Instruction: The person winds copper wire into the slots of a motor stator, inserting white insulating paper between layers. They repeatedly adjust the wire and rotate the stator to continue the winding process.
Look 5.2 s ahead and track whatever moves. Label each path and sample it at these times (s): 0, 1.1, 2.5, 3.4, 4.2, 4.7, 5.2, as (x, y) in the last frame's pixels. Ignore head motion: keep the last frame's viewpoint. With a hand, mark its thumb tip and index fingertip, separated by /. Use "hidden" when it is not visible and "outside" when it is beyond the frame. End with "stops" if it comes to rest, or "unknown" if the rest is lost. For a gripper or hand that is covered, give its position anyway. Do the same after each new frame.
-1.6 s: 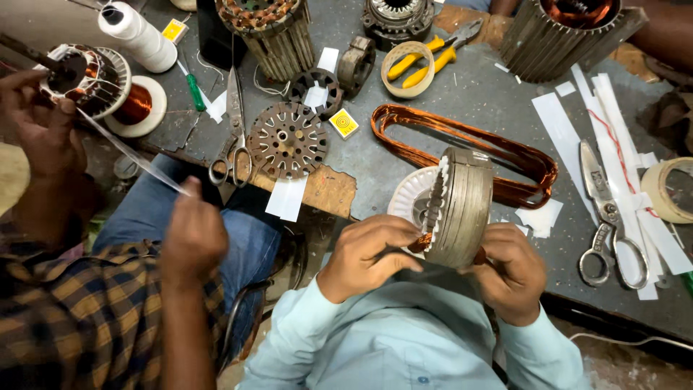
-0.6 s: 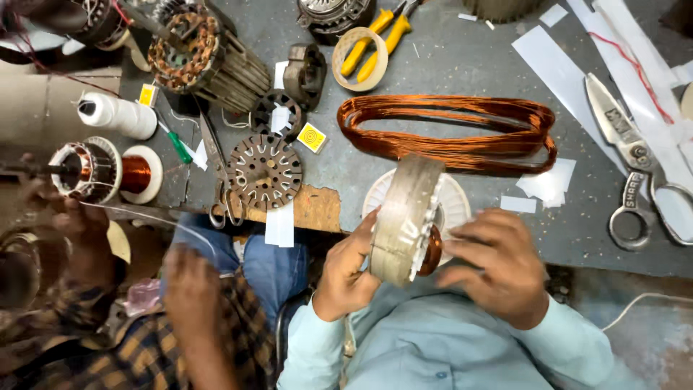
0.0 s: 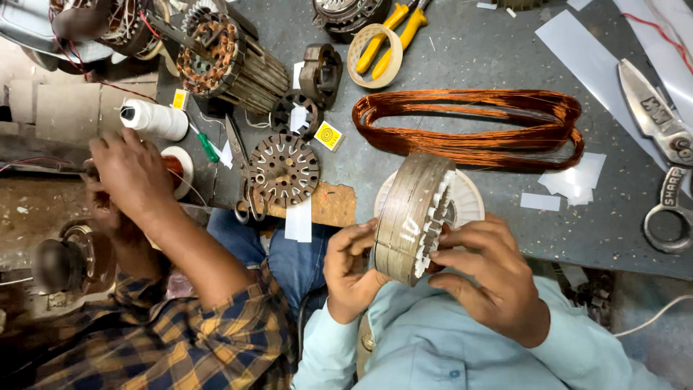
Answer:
steel motor stator with paper-lined slots: (414, 218) (420, 218) (445, 210) stops
left hand: (397, 274)/(364, 228) (415, 289)/(371, 197) (418, 309)/(416, 305) (394, 267)/(395, 261) (412, 275)/(399, 268) (412, 263)/(414, 255) (412, 275)/(412, 259)
right hand: (431, 283)/(439, 256) (438, 278)/(456, 225) (437, 291)/(428, 282) (432, 284)/(425, 277) (429, 286)/(414, 264) (415, 283)/(410, 274) (422, 284)/(419, 273)

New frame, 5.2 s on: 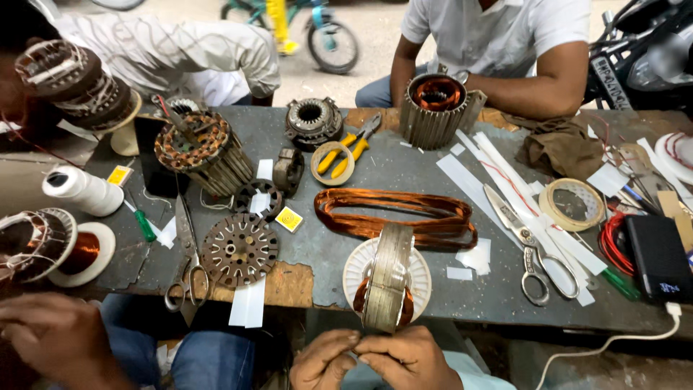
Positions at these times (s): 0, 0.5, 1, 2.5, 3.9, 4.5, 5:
long copper wire coil: (394, 204) (394, 204) (394, 204) (380, 205) (366, 185) (307, 230) (268, 300)
left hand: (350, 360)/(349, 342) (351, 352)/(350, 339) (179, 333)/(246, 256) (324, 207)/(328, 198) (316, 278)/(318, 236) (364, 249)/(306, 177) (321, 299)/(308, 259)
right hand: (367, 357)/(363, 347) (395, 380)/(380, 364) (605, 227)/(543, 199) (434, 210)/(426, 202) (399, 32)/(386, 50) (383, 154)/(364, 160) (438, 294)/(423, 282)

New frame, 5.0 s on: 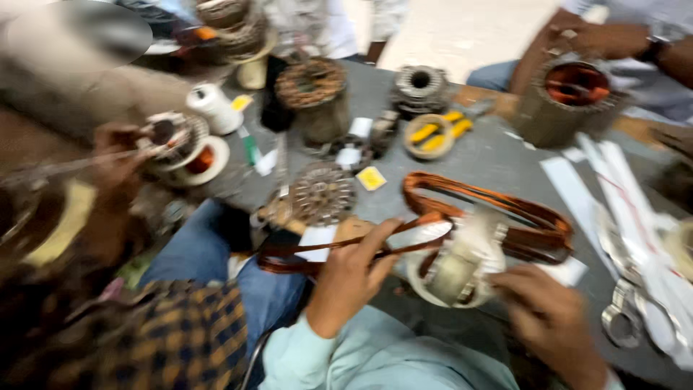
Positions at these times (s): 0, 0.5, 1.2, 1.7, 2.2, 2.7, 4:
steel motor stator with paper-lined slots: (463, 258) (447, 261) (443, 257) (440, 258) (437, 257) (451, 261) (450, 256)
long copper wire coil: (352, 245) (421, 248) (496, 260) (497, 260) (496, 263) (511, 271) (537, 277)
left hand: (395, 260)/(394, 220) (409, 271)/(422, 233) (411, 264)/(422, 252) (404, 256)/(425, 239) (408, 252)/(421, 239) (429, 310)/(406, 225) (415, 226)/(427, 217)
right hand: (510, 295)/(498, 278) (496, 304)/(510, 294) (478, 296)/(483, 269) (475, 284)/(474, 265) (469, 282)/(471, 268) (488, 297)/(474, 278) (501, 254)/(502, 244)

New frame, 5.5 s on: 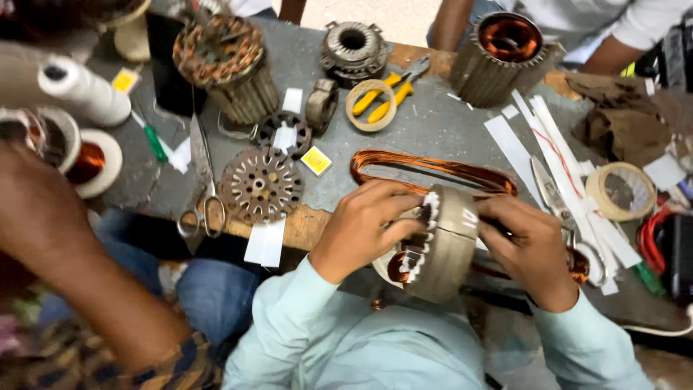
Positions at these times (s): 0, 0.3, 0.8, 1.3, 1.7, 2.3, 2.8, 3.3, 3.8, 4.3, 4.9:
steel motor stator with paper-lined slots: (442, 244) (441, 245) (434, 228) (433, 231) (412, 234) (423, 244) (434, 251) (430, 229) (422, 225) (436, 231) (443, 234)
long copper wire coil: (500, 247) (430, 197) (431, 186) (526, 269) (491, 290) (491, 256) (491, 246) (495, 288) (493, 278) (503, 283) (503, 304)
left hand: (414, 222)/(415, 200) (417, 217)/(418, 202) (415, 200)/(414, 188) (383, 233)/(385, 231) (382, 231)/(383, 228) (360, 239)/(389, 233) (429, 290)/(408, 209) (378, 227)/(386, 226) (391, 212)/(391, 180) (398, 213)/(397, 202) (413, 201)/(415, 183)
right hand: (477, 222)/(477, 208) (479, 231)/(485, 207) (490, 252)/(489, 217) (536, 233)/(521, 215) (550, 244)/(539, 225) (583, 275)/(577, 249) (472, 218)/(454, 198) (473, 231)/(461, 206) (477, 236)/(463, 215) (487, 233)/(473, 214) (481, 233)/(470, 204)

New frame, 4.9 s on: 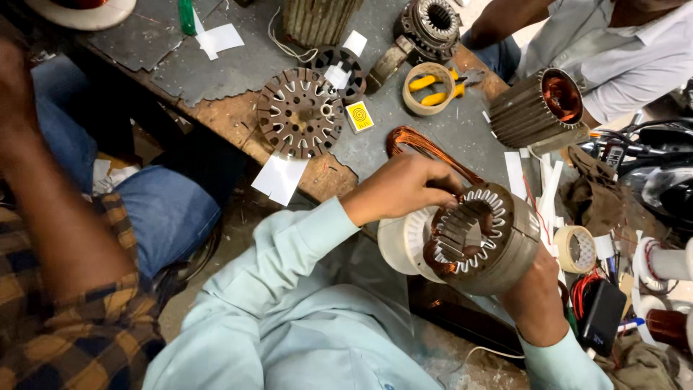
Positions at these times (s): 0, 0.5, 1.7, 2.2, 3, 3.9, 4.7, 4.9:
steel motor stator with paper-lined slots: (485, 239) (480, 236) (467, 243) (472, 243) (472, 243) (463, 237) stops
long copper wire coil: (487, 320) (500, 317) (490, 330) (502, 335) (489, 321) (492, 277) (478, 266) (476, 266)
left hand: (452, 202)/(458, 187) (432, 218)/(442, 185) (486, 287)/(498, 285) (506, 312)/(517, 307) (414, 304)/(421, 306) (427, 219)/(437, 211) (398, 205)/(416, 201) (399, 207)/(415, 202)
right hand: (482, 255)/(488, 226) (465, 263)/(476, 228) (491, 340)/(487, 333) (526, 374)/(497, 342) (452, 305)/(453, 268) (447, 267)/(455, 255) stops

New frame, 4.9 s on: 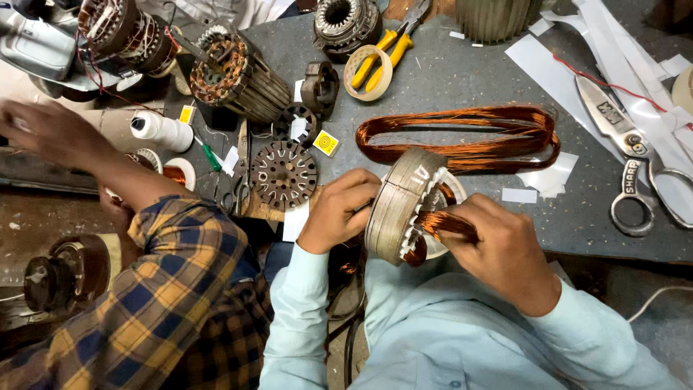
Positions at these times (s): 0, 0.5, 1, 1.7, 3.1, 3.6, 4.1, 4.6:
long copper wire coil: (444, 224) (468, 226) (453, 237) (453, 237) (454, 224) (452, 227) (447, 238) (449, 253)
small white insulating paper piece: (520, 195) (520, 195) (484, 272) (462, 286) hidden hidden hidden hidden
left hand: (371, 205)/(382, 192) (369, 210)/(381, 188) (460, 315)/(463, 295) (454, 294)/(458, 284) (385, 212)/(393, 195) (380, 211)/(396, 198) (393, 214)/(402, 200) (396, 202)/(402, 190)
right hand: (446, 232)/(452, 217) (513, 228)/(509, 198) (503, 283)/(501, 271) (475, 299)/(476, 285) (465, 248)/(445, 237) (484, 214)/(446, 198) (509, 237)/(485, 205) (442, 225)/(447, 206)

